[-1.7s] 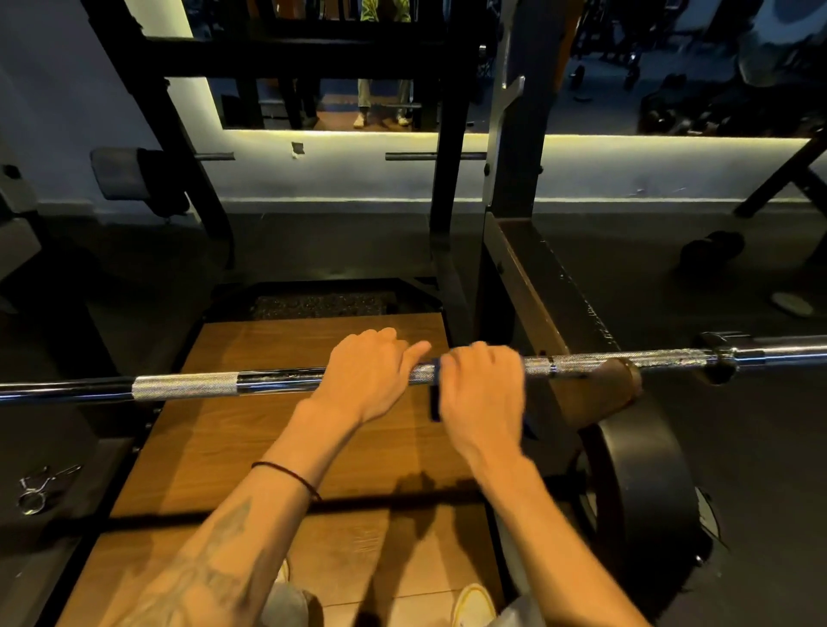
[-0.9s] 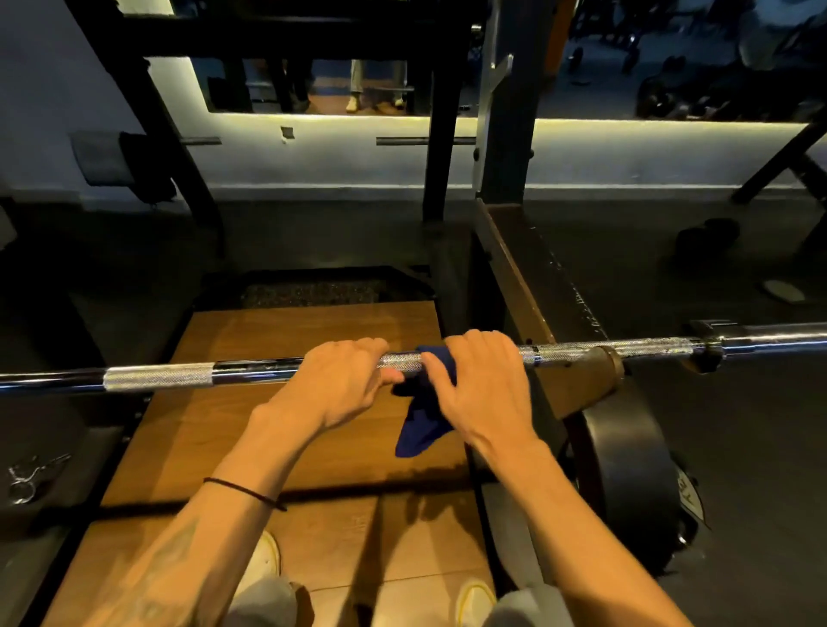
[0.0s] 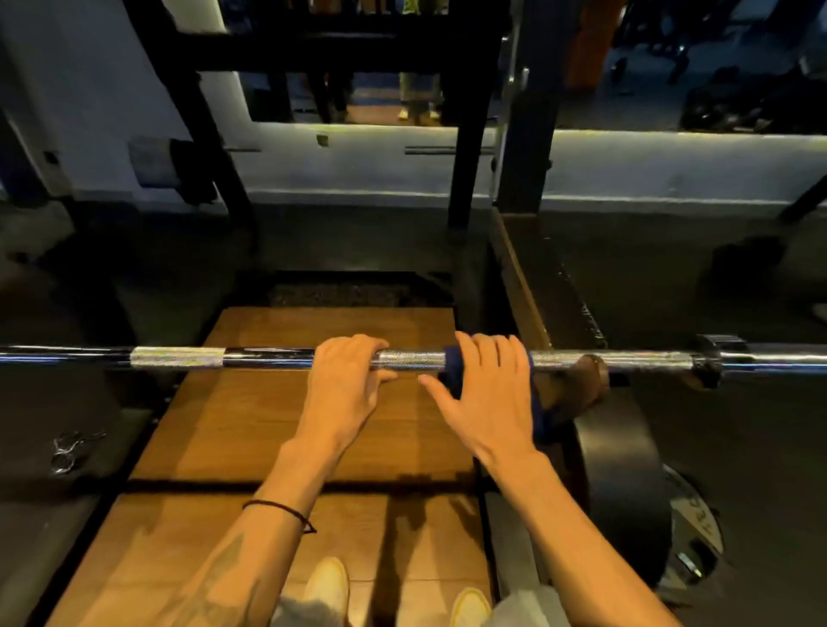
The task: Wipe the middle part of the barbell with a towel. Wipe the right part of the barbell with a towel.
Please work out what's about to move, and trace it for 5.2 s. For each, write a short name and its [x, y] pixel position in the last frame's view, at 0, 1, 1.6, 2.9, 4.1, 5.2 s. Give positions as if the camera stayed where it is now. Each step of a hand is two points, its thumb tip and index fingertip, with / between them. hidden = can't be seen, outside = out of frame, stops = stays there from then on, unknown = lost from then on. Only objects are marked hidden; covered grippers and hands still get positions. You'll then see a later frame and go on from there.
blue towel: [455, 370] [670, 240] [676, 354] [629, 339] [718, 365] [676, 355]
steel barbell: [413, 359] [480, 359] [514, 356] [538, 356] [537, 361] [539, 362]
left hand: [392, 374]/[382, 350] [409, 367]/[394, 344] [455, 353]/[435, 342] [525, 344]/[482, 356] [521, 364]/[485, 352] [514, 371]/[493, 349]
right hand: [429, 371]/[465, 343] [736, 171]/[718, 185] [584, 335]/[559, 332] [633, 335]/[616, 335] [635, 354]/[608, 351] [654, 358]/[630, 335]

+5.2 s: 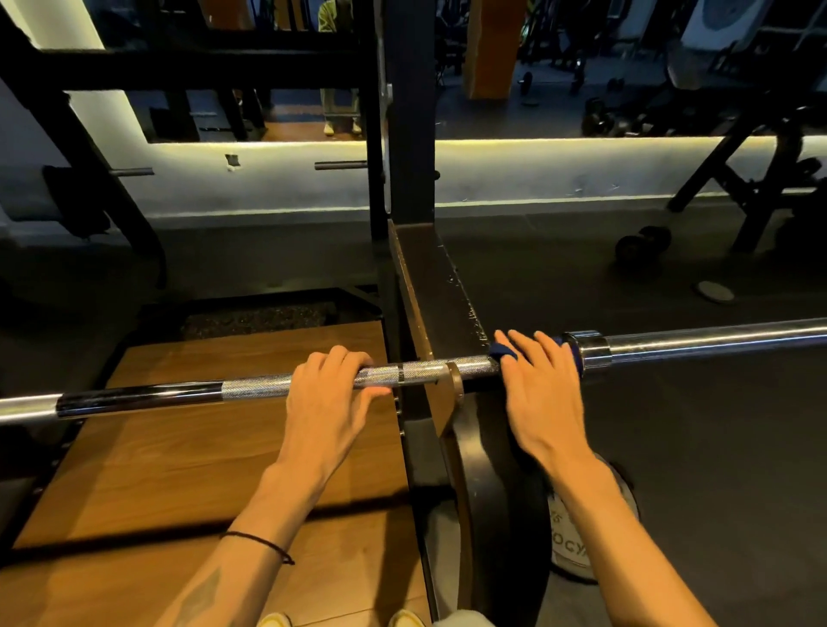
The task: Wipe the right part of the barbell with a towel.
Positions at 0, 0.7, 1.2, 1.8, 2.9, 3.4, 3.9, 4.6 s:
blue towel: [536, 349] [529, 369] [552, 369] [535, 352] [551, 372] [573, 384] [554, 384] [539, 376]
left hand: [388, 385]/[368, 365] [382, 353]/[374, 360] [384, 370]/[379, 360] [401, 359]/[382, 368] [407, 376]/[381, 363] [397, 343]/[388, 363] [414, 371]/[386, 364] [416, 358]/[388, 370]
right hand: [514, 355]/[500, 334] [458, 360]/[446, 333] [482, 353]/[466, 340] [496, 348]/[485, 337] [479, 353]/[471, 352] [497, 351]/[488, 357] [475, 361]/[471, 351] [465, 359]/[455, 352]

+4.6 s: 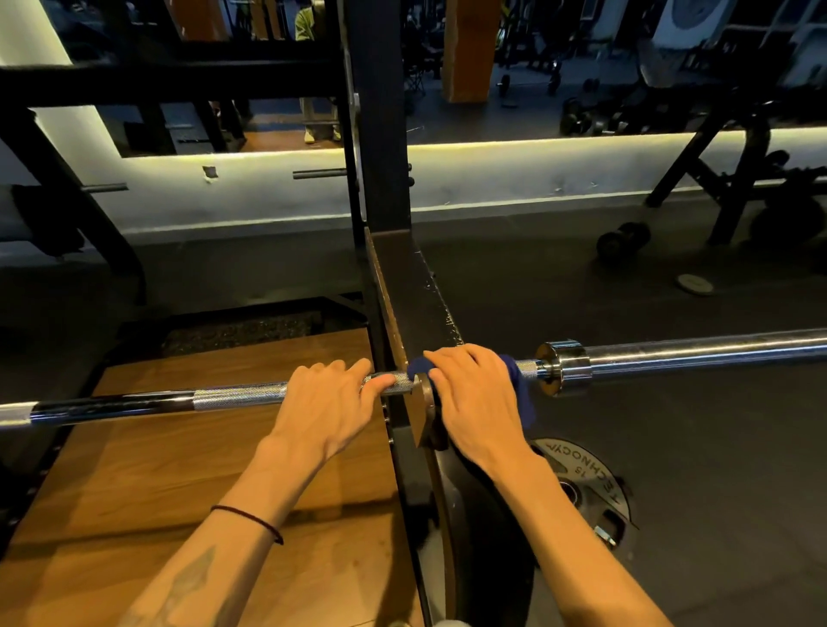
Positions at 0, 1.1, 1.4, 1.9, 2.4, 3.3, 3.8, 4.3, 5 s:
blue towel: [513, 381] [484, 358] [455, 369] [462, 368] [466, 366] [476, 372] [442, 370] [458, 363] [504, 379]
steel barbell: [401, 383] [392, 380] [386, 379] [397, 380] [404, 380] [398, 381] [399, 381] [415, 372] [409, 380]
left hand: [387, 370]/[362, 382] [384, 387]/[362, 375] [382, 383]/[354, 374] [382, 366]/[360, 379] [378, 395]/[360, 357] [376, 364]/[362, 388] [394, 386]/[364, 377] [393, 354]/[370, 382] [390, 384]/[368, 379]
right hand: [438, 368]/[430, 361] [498, 360]/[498, 350] [429, 382]/[422, 352] [441, 378]/[437, 353] [481, 377]/[478, 346] [446, 378]/[436, 351] [454, 392]/[447, 357] [479, 382]/[466, 346] [467, 390]/[461, 352]

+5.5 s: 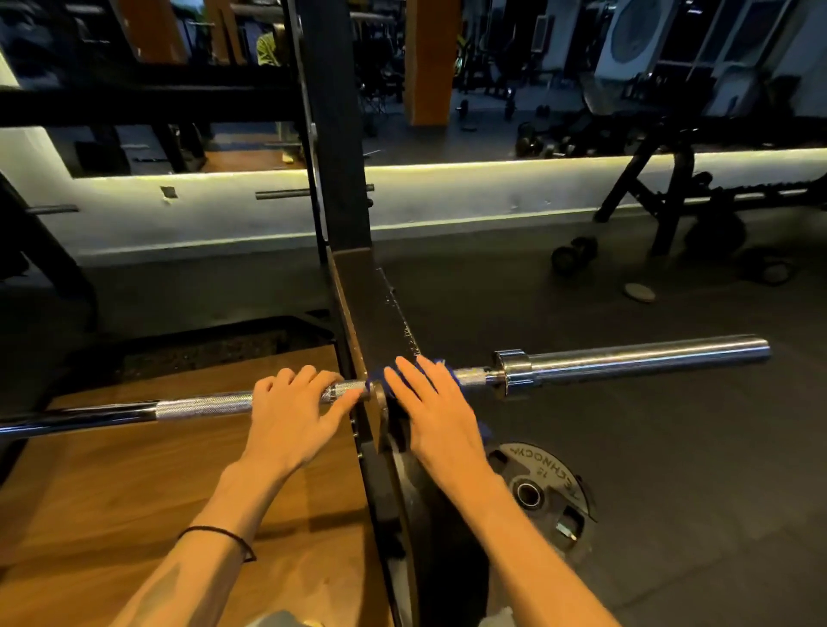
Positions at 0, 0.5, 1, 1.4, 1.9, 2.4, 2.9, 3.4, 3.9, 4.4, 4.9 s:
blue towel: [426, 379] [405, 381] [409, 378] [427, 391] [497, 385] [563, 334] [574, 368] [583, 379] [567, 365] [561, 369] [563, 360]
steel barbell: [368, 389] [386, 387] [388, 386] [428, 385] [438, 384] [463, 382] [453, 380] [451, 382] [458, 375] [452, 381] [464, 381]
left hand: [353, 386]/[339, 381] [363, 392]/[363, 374] [363, 373]/[354, 377] [371, 368]/[357, 381] [376, 343]/[360, 364] [520, 361]/[500, 344] [518, 384]/[502, 346] [528, 397]/[507, 353] [521, 363]/[505, 339] [484, 388]/[492, 349] [533, 364]/[500, 345]
right hand: [416, 409]/[394, 368] [429, 407]/[409, 359] [440, 395]/[426, 361] [416, 404]/[399, 364] [522, 361]/[511, 341] [573, 332]/[569, 308] [543, 387]/[550, 350] [532, 396]/[537, 354] [537, 389]/[534, 349] [548, 391]/[538, 351] [552, 386]/[540, 352]

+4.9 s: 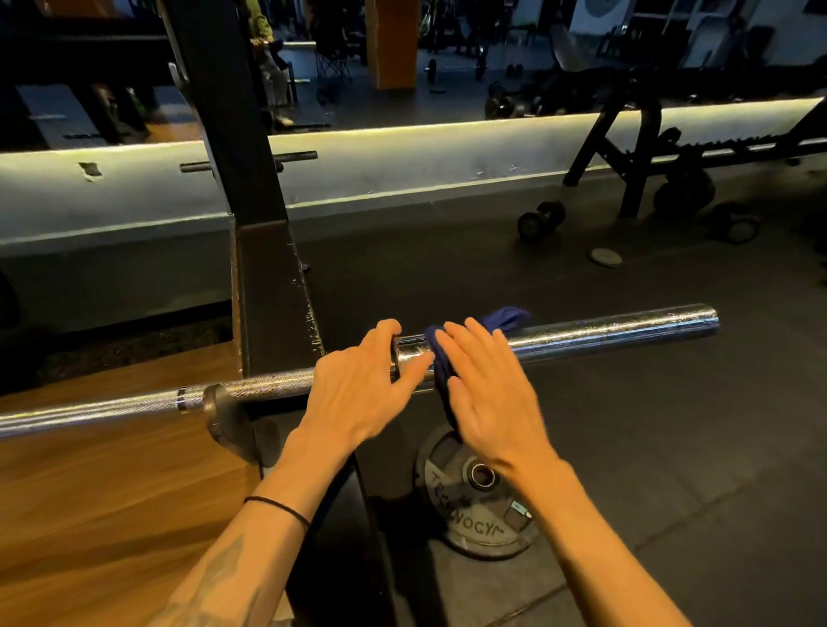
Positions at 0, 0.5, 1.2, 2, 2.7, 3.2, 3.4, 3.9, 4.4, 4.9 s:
blue towel: [468, 341] [470, 352] [494, 401] [525, 332] [537, 402] [551, 345] [473, 487] [532, 421] [536, 374] [546, 338]
steel barbell: [362, 371] [366, 370] [363, 370] [374, 371] stops
left hand: [427, 350]/[396, 328] [408, 361]/[407, 320] [392, 382]/[403, 325] [422, 395]/[407, 333] [426, 359]/[405, 327] [431, 382]/[408, 327] [417, 350]/[402, 324] [432, 383]/[406, 328] [418, 341]/[409, 333] [432, 388]/[403, 336]
right hand: [454, 374]/[444, 333] [438, 374]/[434, 333] [525, 356]/[517, 326] [491, 356]/[493, 329] [439, 368]/[436, 341] [509, 351]/[511, 334] [434, 385]/[435, 335] [433, 378]/[450, 332] [451, 367]/[469, 327] [506, 359]/[522, 325]

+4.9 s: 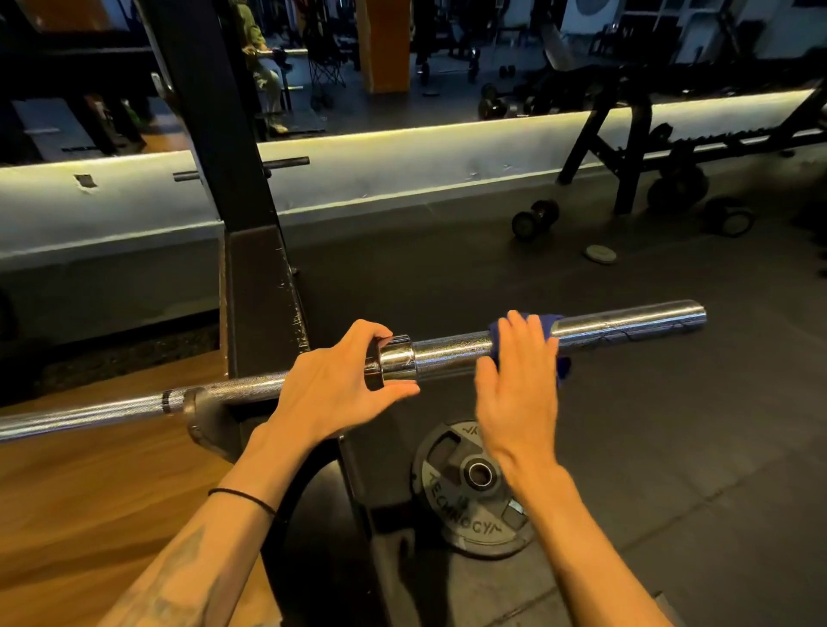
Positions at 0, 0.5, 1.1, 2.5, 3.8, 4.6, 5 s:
blue towel: [527, 334] [519, 336] [534, 338] [552, 357] [586, 359] [550, 425] [571, 327]
steel barbell: [362, 370] [361, 368] [361, 369] [369, 368] [385, 368] [380, 368] [392, 360]
left hand: [414, 386]/[386, 335] [404, 346]/[380, 331] [414, 380]/[385, 327] [417, 387]/[387, 337] [408, 351]/[387, 334] [395, 339]/[393, 336] [449, 381]/[414, 342]
right hand: [487, 355]/[504, 321] [517, 353]/[527, 320] [535, 355]/[547, 319] [472, 369]/[503, 323] [517, 350]/[545, 318] [456, 394]/[473, 335] [551, 363]/[575, 314]

